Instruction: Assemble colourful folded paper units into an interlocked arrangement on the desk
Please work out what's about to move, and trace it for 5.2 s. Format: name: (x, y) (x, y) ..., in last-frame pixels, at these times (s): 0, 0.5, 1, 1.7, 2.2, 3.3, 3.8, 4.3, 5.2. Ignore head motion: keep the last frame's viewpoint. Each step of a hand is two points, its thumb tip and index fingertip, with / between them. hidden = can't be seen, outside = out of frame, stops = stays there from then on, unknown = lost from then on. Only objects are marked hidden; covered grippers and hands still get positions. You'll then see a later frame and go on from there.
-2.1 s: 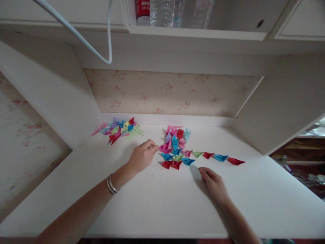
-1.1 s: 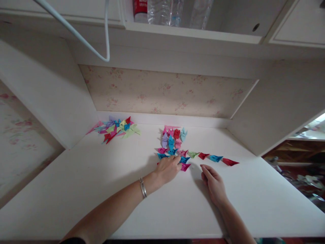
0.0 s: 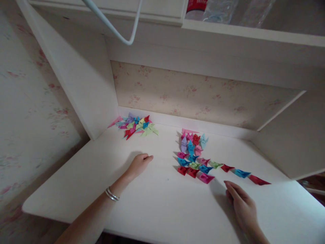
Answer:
blue folded paper unit: (145, 125) (145, 125) (145, 125) (144, 125) (151, 124) (218, 172) stops
left hand: (153, 156)/(147, 164) (152, 156)/(142, 161) (150, 152)/(143, 159) (150, 152)/(144, 158) (151, 153)/(144, 160) (152, 155)/(144, 161) (152, 155)/(144, 161) (153, 154)/(145, 160) (142, 121)/(142, 120)
right hand: (226, 183)/(224, 183) (168, 144)/(167, 147) unknown

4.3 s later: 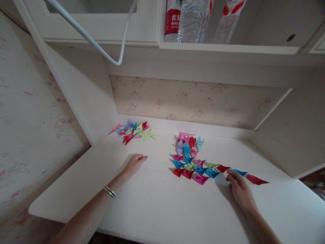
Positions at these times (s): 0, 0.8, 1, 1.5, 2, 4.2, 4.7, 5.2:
light green folded paper unit: (139, 129) (139, 129) (140, 128) (141, 131) (167, 132) (201, 154) stops
left hand: (148, 156)/(141, 163) (139, 127)/(139, 126) (139, 127)/(139, 127) (139, 126)/(139, 128) (165, 129)/(164, 130) (190, 143)/(191, 146) (157, 160)/(148, 166) (155, 162)/(147, 168)
right hand: (228, 176)/(227, 174) (235, 175)/(234, 175) (234, 175)/(233, 175) (233, 175)/(232, 175) (233, 175)/(231, 175) (232, 176)/(230, 176) (231, 177)/(230, 177) (180, 147)/(181, 147)

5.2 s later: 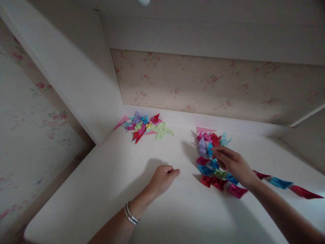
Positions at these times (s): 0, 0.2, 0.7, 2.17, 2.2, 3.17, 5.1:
yellow folded paper unit: (149, 126) (149, 126) hidden (272, 192) (271, 192) stops
left hand: (180, 171)/(170, 179) (179, 171)/(170, 179) (179, 170)/(176, 180) (182, 171)/(171, 178) (182, 171)/(171, 178) (183, 171)/(173, 179) (157, 120)/(154, 122)
right hand: (213, 153)/(212, 151) (167, 139)/(163, 137) (146, 129)/(146, 129) (298, 203)/(286, 197) (296, 202)/(284, 196) (297, 227)/(284, 214) unknown

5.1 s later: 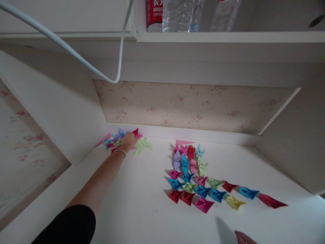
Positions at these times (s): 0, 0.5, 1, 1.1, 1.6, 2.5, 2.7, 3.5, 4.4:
red folded paper unit: (136, 133) (137, 135) (146, 134) (155, 138) (217, 198) (217, 210) stops
left hand: (136, 136)/(134, 138) (136, 135)/(134, 136) (141, 134)/(141, 134) (149, 138)/(149, 138) (208, 193)/(207, 196) (194, 201)/(193, 212) (164, 193)/(156, 205) (135, 184)/(127, 191) (140, 183)/(133, 194)

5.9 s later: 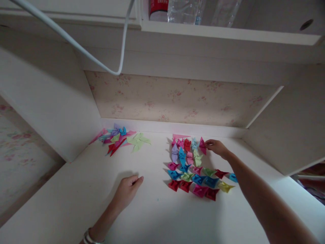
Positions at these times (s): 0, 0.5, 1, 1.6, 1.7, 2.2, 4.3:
blue folded paper unit: (123, 131) (123, 131) (123, 131) (123, 131) (123, 131) (123, 131) (140, 133)
left hand: (143, 177)/(133, 187) (143, 177)/(133, 187) (143, 177)/(133, 186) (143, 179)/(134, 189) (144, 180)/(135, 191) (143, 181)/(134, 191) (138, 130)/(139, 131)
right hand: (204, 146)/(204, 146) (205, 149)/(203, 147) (213, 149)/(211, 144) (200, 179)/(200, 187) (183, 193)/(186, 206) (156, 206)/(162, 221) unknown

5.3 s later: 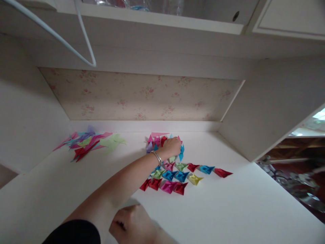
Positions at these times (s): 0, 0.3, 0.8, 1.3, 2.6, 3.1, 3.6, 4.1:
red folded paper unit: (79, 152) (79, 152) (79, 152) (79, 152) (79, 152) (75, 153) (71, 154) (153, 175)
left hand: (178, 148)/(179, 150) (178, 151)/(178, 151) (178, 145)/(176, 148) (117, 178)/(106, 190) (106, 187)/(97, 195) (101, 183)/(112, 175) (110, 187)/(117, 185) (110, 187)/(97, 197)
right hand: (113, 227)/(117, 233) (112, 227)/(117, 232) (111, 228)/(119, 234) (111, 224)/(116, 234) (86, 169)/(90, 174) (64, 160)/(68, 160) (62, 157)/(66, 156) (153, 181)/(156, 178)

